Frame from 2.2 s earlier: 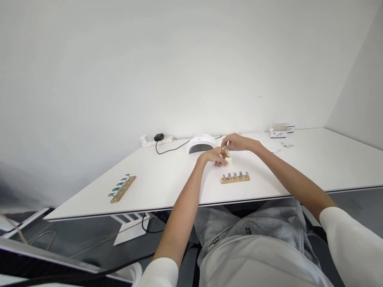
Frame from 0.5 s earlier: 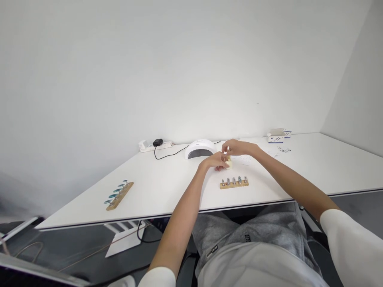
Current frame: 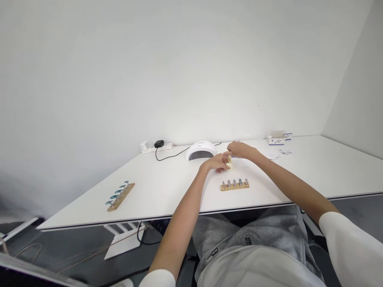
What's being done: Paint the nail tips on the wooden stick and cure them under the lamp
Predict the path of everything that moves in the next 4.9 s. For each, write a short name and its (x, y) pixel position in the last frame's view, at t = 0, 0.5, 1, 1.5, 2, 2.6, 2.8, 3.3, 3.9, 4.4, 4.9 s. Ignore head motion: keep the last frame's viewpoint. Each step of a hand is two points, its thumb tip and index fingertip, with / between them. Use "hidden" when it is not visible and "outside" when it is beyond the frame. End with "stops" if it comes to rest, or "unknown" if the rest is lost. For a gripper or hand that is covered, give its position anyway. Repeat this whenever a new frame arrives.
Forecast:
small pale polish bottle with gold cap: (229, 163) (230, 163) (233, 162) (235, 159) (231, 155) (253, 155) (250, 155) (244, 155) (245, 148) stops
left hand: (229, 170)/(227, 167) (229, 169)/(226, 167) (232, 168)/(230, 165) (236, 165)/(232, 163) (230, 159)/(227, 157) (223, 155)/(223, 158) stops
right hand: (224, 154)/(232, 156) (225, 156)/(232, 156) (231, 154)/(236, 158) (236, 149)/(239, 152) (234, 145)/(236, 149) (253, 142)/(257, 149) (251, 144)/(255, 150) (240, 143)/(245, 146) (243, 140)/(243, 141) (252, 150)/(250, 151) (250, 189)/(239, 179)

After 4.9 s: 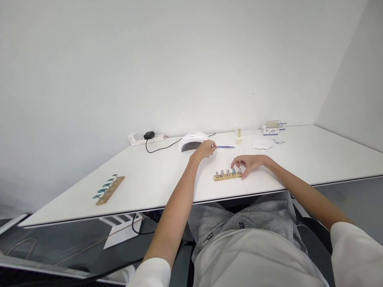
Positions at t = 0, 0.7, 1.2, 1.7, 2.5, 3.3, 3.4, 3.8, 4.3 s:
wooden stick with grey-blue nail tips: (228, 175) (230, 159) (231, 151) (233, 148) (201, 154) (195, 150) (195, 149) (196, 149) (200, 148)
left hand: (215, 149)/(216, 150) (215, 155)/(217, 154) (224, 159)/(222, 156) (226, 155)/(223, 152) (195, 158)/(191, 155) (189, 154)/(186, 153) (191, 153)/(188, 153) (193, 151)/(187, 152) (198, 151)/(199, 150)
right hand: (243, 179)/(233, 169) (239, 159)/(240, 156) (241, 151)/(242, 147) (241, 149)/(243, 146) (246, 152)/(242, 148) (245, 156)/(243, 155) stops

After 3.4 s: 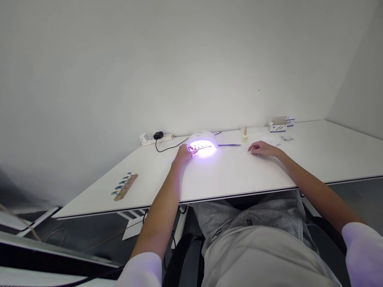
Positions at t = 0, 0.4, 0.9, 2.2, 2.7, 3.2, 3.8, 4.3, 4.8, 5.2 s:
white and blue cardboard box: (278, 125) (278, 125) (278, 125) (278, 125) (278, 125) (278, 125) (278, 125) (278, 125) (275, 126) (268, 130)
left hand: (198, 151)/(195, 151) (200, 149)/(195, 150) (205, 149)/(206, 148) (203, 143)/(201, 150) (206, 145)/(198, 149) (206, 145)/(198, 148) (206, 150)/(199, 150) stops
right hand: (252, 153)/(249, 153) (252, 153)/(249, 153) (252, 153)/(249, 153) (246, 150)/(243, 150) (200, 137)/(204, 132) (197, 136)/(201, 130) (218, 118)/(218, 115) (285, 121)/(280, 118) (278, 125)/(276, 125) (273, 134)/(269, 136)

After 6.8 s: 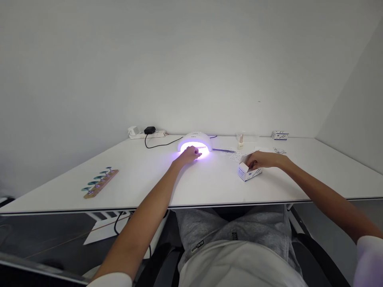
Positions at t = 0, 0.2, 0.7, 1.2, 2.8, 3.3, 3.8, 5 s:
white and blue cardboard box: (250, 171) (250, 170) (256, 167) (251, 171) (292, 140) (284, 142) stops
white wipe sachet: hidden hidden (258, 154) (257, 138) (228, 147) stops
left hand: (200, 154)/(194, 156) (200, 154)/(194, 156) (200, 155)/(193, 156) (218, 138)/(217, 140) (222, 150)/(221, 152) (223, 151)/(221, 153) (224, 148)/(224, 152) (233, 147)/(229, 147)
right hand: (249, 173)/(247, 174) (251, 164)/(251, 170) (258, 152)/(256, 155) (260, 136)/(256, 136) (300, 142)/(302, 142) (290, 142)/(292, 147) (290, 138)/(292, 135) (234, 145)/(237, 141)

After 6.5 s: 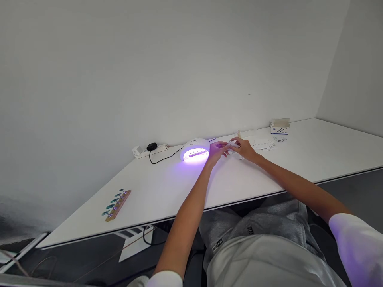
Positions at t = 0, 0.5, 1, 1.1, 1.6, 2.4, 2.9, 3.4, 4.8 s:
white wipe sachet: (232, 146) (231, 145) (233, 147) (232, 147) (230, 148) stops
right hand: (231, 147)/(230, 144) (230, 142)/(230, 144) (233, 142)/(232, 146) (233, 140)/(231, 146) (230, 144)/(234, 146) (230, 149)/(233, 153) (230, 145)/(233, 150) (232, 144)/(235, 146) (230, 148)/(233, 150)

